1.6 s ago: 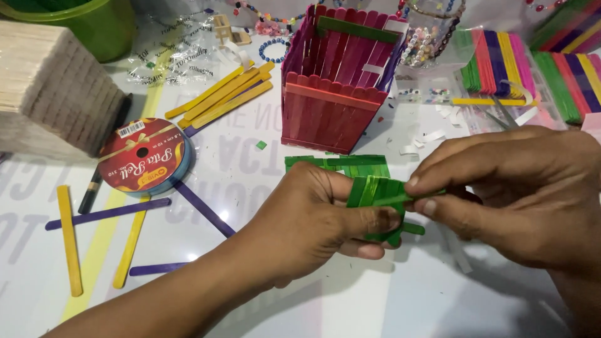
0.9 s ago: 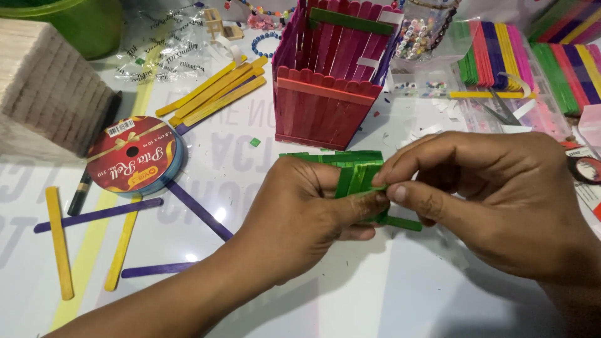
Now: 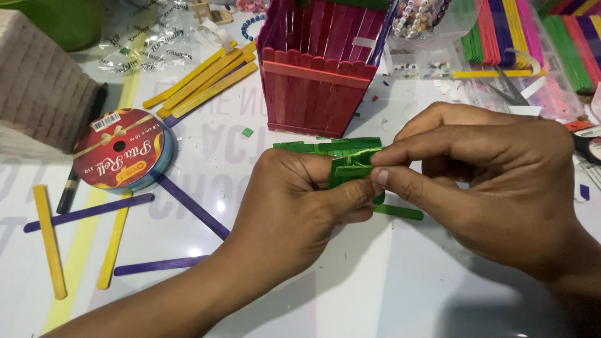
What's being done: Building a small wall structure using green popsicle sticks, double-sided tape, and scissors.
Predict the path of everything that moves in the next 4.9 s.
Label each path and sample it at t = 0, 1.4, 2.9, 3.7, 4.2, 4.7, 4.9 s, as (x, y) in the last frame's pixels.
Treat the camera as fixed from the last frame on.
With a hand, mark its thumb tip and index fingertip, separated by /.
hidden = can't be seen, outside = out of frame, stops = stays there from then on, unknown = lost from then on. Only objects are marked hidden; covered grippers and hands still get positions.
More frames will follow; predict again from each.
small green popsicle-stick panel: (357, 175) (361, 174) (368, 178) (363, 177) (368, 188) (364, 176) (361, 171)
left hand: (383, 180)/(382, 192) (385, 182)/(392, 185) (385, 186)/(369, 221) (390, 190)/(400, 174) (403, 214)/(392, 216) (395, 198)/(396, 186) (392, 192)/(393, 180)
right hand: (375, 171)/(377, 154) (378, 166)/(398, 162) (375, 175)/(404, 150) (379, 178)/(392, 166) (388, 190)/(402, 189) (449, 113)/(382, 143) (419, 149)/(382, 150)

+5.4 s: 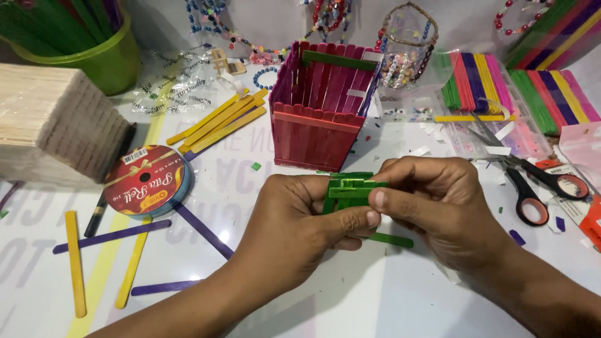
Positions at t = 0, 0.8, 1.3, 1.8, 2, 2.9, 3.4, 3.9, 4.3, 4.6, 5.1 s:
small green popsicle-stick panel: (353, 196) (369, 192) (367, 198) (375, 211) (378, 207) (360, 194) (374, 228) (376, 251) (369, 255) (372, 260) (362, 233)
left hand: (378, 216)/(376, 209) (367, 200)/(378, 196) (371, 206)/(378, 201) (379, 222)/(380, 234) (379, 220)/(383, 228) (367, 195)/(377, 187) (385, 240)/(389, 227) (389, 266)/(393, 242) (386, 269)/(393, 250) (390, 271)/(395, 255) (382, 244)/(380, 201)
right hand: (373, 198)/(369, 191) (377, 186)/(378, 188) (380, 190)/(376, 186) (385, 206)/(385, 203) (382, 202)/(383, 201) (381, 195)/(377, 180) (394, 232)/(391, 231) (400, 254)/(398, 256) (464, 132)/(472, 117) (471, 145)/(477, 137) (419, 232)/(404, 211)

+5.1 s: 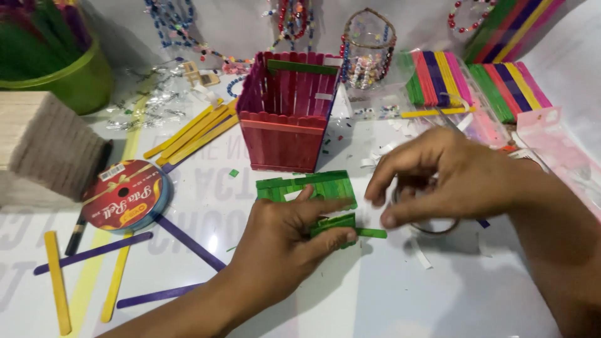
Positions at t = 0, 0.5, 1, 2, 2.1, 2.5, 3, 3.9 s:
small green popsicle-stick panel: (334, 226) (331, 216) (330, 203) (312, 187) (322, 191) (314, 186) (331, 193) (336, 197)
scissors with black and red handles: (474, 144) (474, 144) (474, 144) (474, 144) (474, 144) (475, 155) (468, 91) (384, 176)
left hand: (353, 235)/(350, 195) (355, 234)/(330, 151) (348, 215)/(317, 243) (324, 190)/(316, 208) (330, 198)/(322, 216) (322, 188)/(325, 190) (338, 199)/(341, 201) (343, 206)/(349, 200)
right hand: (387, 222)/(373, 203) (344, 218)/(352, 222) (341, 204)/(346, 204) (459, 138)/(470, 115) (470, 131)/(483, 113) (481, 172)/(488, 154) (464, 124)/(448, 71) (391, 197)/(366, 161)

